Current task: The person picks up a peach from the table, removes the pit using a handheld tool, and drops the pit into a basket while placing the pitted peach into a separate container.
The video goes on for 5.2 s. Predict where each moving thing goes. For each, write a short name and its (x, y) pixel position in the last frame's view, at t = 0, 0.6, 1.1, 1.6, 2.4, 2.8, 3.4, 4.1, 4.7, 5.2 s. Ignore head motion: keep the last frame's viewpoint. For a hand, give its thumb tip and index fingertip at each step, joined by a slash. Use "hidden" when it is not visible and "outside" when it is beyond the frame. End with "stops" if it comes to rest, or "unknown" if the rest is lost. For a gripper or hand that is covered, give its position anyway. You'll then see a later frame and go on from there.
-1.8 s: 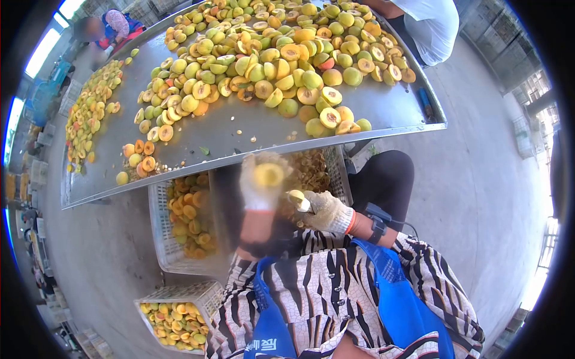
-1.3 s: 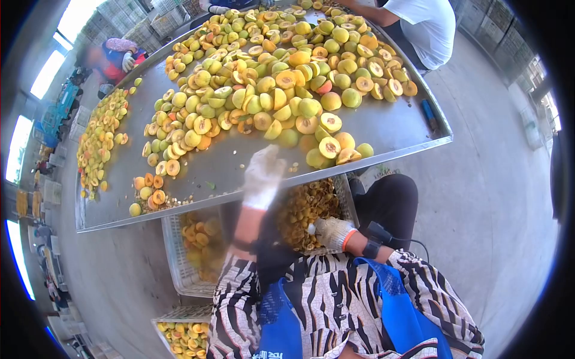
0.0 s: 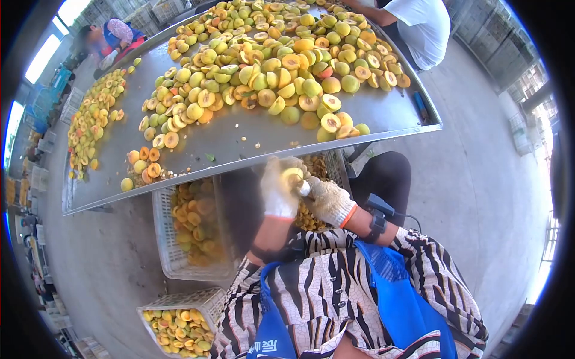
white-handled pitting tool: (304, 188) (309, 201) (303, 203) (317, 189) (321, 189) (316, 179) (312, 192) stops
yellow-green peach half: (291, 179) (296, 190) (292, 187) hidden hidden hidden hidden hidden hidden hidden
yellow-orange peach half: (331, 123) (331, 123) (331, 123) (331, 123) (298, 131) (296, 172) (301, 180) (304, 179) stops
left hand: (272, 159)/(288, 160) (283, 164)/(300, 173) (275, 164)/(292, 170) (197, 174)/(197, 167) (293, 118)/(300, 116) (284, 157)/(295, 153) (291, 165)/(298, 162) (291, 163)/(301, 163) (292, 164)/(301, 162) (301, 168)/(308, 166)
right hand: (302, 202)/(301, 185) (303, 215)/(302, 212) (297, 223)/(302, 226) (316, 195)/(317, 195) (320, 198)/(323, 191) (314, 192)/(318, 183) (310, 205)/(313, 196) (309, 201)/(312, 194) (309, 203)/(312, 193) (309, 203)/(301, 198)

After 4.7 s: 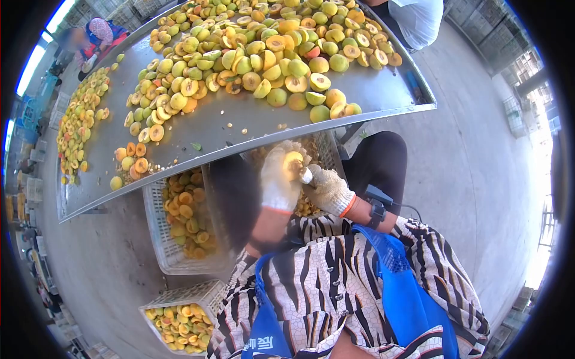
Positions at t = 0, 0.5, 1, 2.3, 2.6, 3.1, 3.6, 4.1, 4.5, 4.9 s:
white-handled pitting tool: (305, 175) (306, 177) (301, 185) (309, 164) (306, 168) (314, 162) (304, 150) (291, 163) (306, 152) (292, 178)
yellow-green peach half: (262, 89) (262, 89) (262, 89) (262, 89) (262, 89) (261, 98) (285, 173) (273, 178) (265, 180) (262, 178)
left hand: (280, 148)/(289, 145) (289, 152)/(297, 148) (282, 147)/(296, 155) (186, 166)/(184, 162) (246, 109)/(228, 99) (266, 106)/(255, 92) (287, 182)/(286, 152) (256, 165)/(270, 155) (245, 165)/(258, 164) (239, 164)/(254, 162)
right hand: (300, 188)/(303, 178) (300, 188)/(292, 184) (294, 204)/(292, 201) (302, 185)/(305, 188) (298, 183)/(301, 186) (306, 170)/(311, 169) (294, 161)/(293, 161) (283, 178)/(282, 169) (291, 165)/(295, 151) (288, 186)/(292, 186)

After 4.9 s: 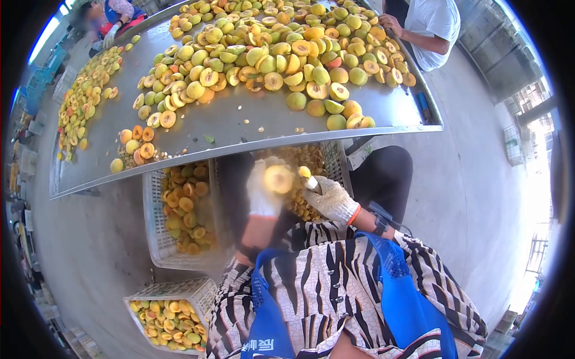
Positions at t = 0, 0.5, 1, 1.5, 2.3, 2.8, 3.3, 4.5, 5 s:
white-handled pitting tool: (310, 181) (309, 187) (309, 190) (312, 190) (310, 189) (326, 173) (330, 176) (314, 175) (310, 184)
yellow-green peach half: (279, 179) (289, 179) (300, 178) (308, 176) (284, 176) hidden hidden hidden hidden
green peach half: (296, 101) (296, 101) (296, 101) (296, 101) (296, 101) (296, 101) (286, 113) (300, 166) (300, 171)
left hand: (258, 161)/(273, 161) (267, 158)/(286, 161) (288, 162)/(298, 164) (299, 154)/(311, 162) (262, 149)/(281, 158) (272, 113)/(255, 100) (293, 114)/(282, 99) (286, 145)/(302, 149) (287, 150)/(299, 158)
right hand: (306, 188)/(307, 189) (305, 196)/(307, 190) (308, 203)/(305, 199) (308, 207)/(309, 211) (308, 211)/(309, 216) (318, 186)/(319, 188) (325, 189)/(320, 184) (314, 190)/(309, 179) (307, 198)/(306, 187)

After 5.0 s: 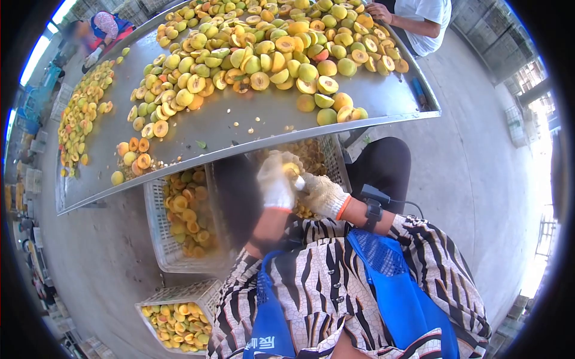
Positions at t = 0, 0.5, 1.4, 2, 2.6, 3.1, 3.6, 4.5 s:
white-handled pitting tool: (299, 182) (294, 189) (316, 168) (318, 174) (311, 170) (305, 181) (302, 190) (310, 184)
green peach half: (290, 170) (289, 174) (220, 174) hidden hidden hidden hidden hidden
orange-yellow peach half: (305, 102) (305, 102) (305, 102) (293, 125) (277, 154) (289, 173) (294, 177) (280, 173)
left hand: (273, 151)/(286, 157) (274, 154)/(292, 160) (203, 163)/(210, 157) (323, 104)/(301, 75) (263, 137)/(278, 133) (278, 153)/(293, 156) (283, 155)/(298, 161) (267, 149)/(287, 156)
right hand: (297, 197)/(296, 186) (290, 206)/(294, 210) (310, 184)/(314, 187) (312, 188)/(309, 191) (304, 180)/(306, 177) (304, 197)/(306, 184) (299, 203)/(300, 200) (310, 205)/(310, 210)

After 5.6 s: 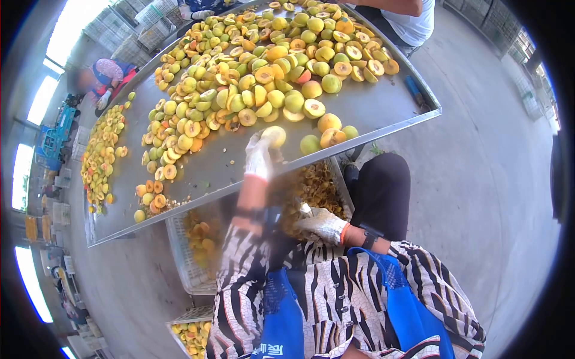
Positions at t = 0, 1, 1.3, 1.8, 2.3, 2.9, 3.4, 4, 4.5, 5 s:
white-handled pitting tool: (305, 209) (287, 215) (291, 215) (297, 219) (297, 222) (286, 227) (290, 221) (299, 208) (303, 207) (295, 204)
pale green peach half: (274, 136) (285, 197) (288, 198) (295, 201) (297, 204) (291, 207) (272, 202) hidden hidden hidden
green peach half: (310, 144) (310, 144) (310, 144) (310, 144) (310, 144) (310, 144) (310, 144) (310, 144) (287, 143) (275, 202)
left hand: (274, 136)/(273, 132) (259, 191)/(272, 189) (262, 190)/(273, 192) (278, 186)/(290, 194) (282, 192)/(293, 195) (276, 200)/(285, 200) (246, 191)/(257, 193) (277, 163)/(265, 148) (289, 146)/(280, 129) (269, 210)/(267, 191)
right hand: (300, 225)/(301, 229) (282, 229)/(287, 217) (290, 228)/(291, 216) (292, 232)/(289, 226) (294, 239)/(297, 239) (281, 243)/(285, 245) (286, 228)/(290, 219) (304, 217)/(304, 215) (305, 216)/(307, 213) (289, 217)/(288, 217)

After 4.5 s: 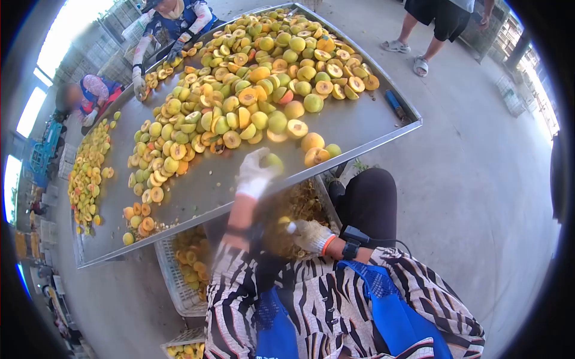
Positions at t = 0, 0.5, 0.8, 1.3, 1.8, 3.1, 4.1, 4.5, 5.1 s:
white-handled pitting tool: (291, 227) (283, 224) (274, 236) (269, 240) (273, 239) (276, 243) (275, 245) (283, 228) (289, 233)
green peach half: (271, 164) (263, 223) (248, 231) (261, 230) (264, 225) (268, 231) (261, 228) hidden hidden
left hand: (274, 167)/(265, 151) (257, 232)/(254, 212) (226, 224)/(239, 219) (247, 223)/(255, 220) (253, 223)/(257, 216) (248, 217)/(268, 221) (236, 216)/(250, 217) (174, 246)/(172, 242) (321, 154)/(310, 143)
right hand: (294, 235)/(295, 232) (277, 238)/(277, 237) (269, 247)/(271, 239) (272, 251)/(273, 241) (270, 252)/(267, 244) (284, 270)/(275, 263) (282, 253)/(282, 243) (285, 233)/(286, 230) (291, 238)/(290, 237)

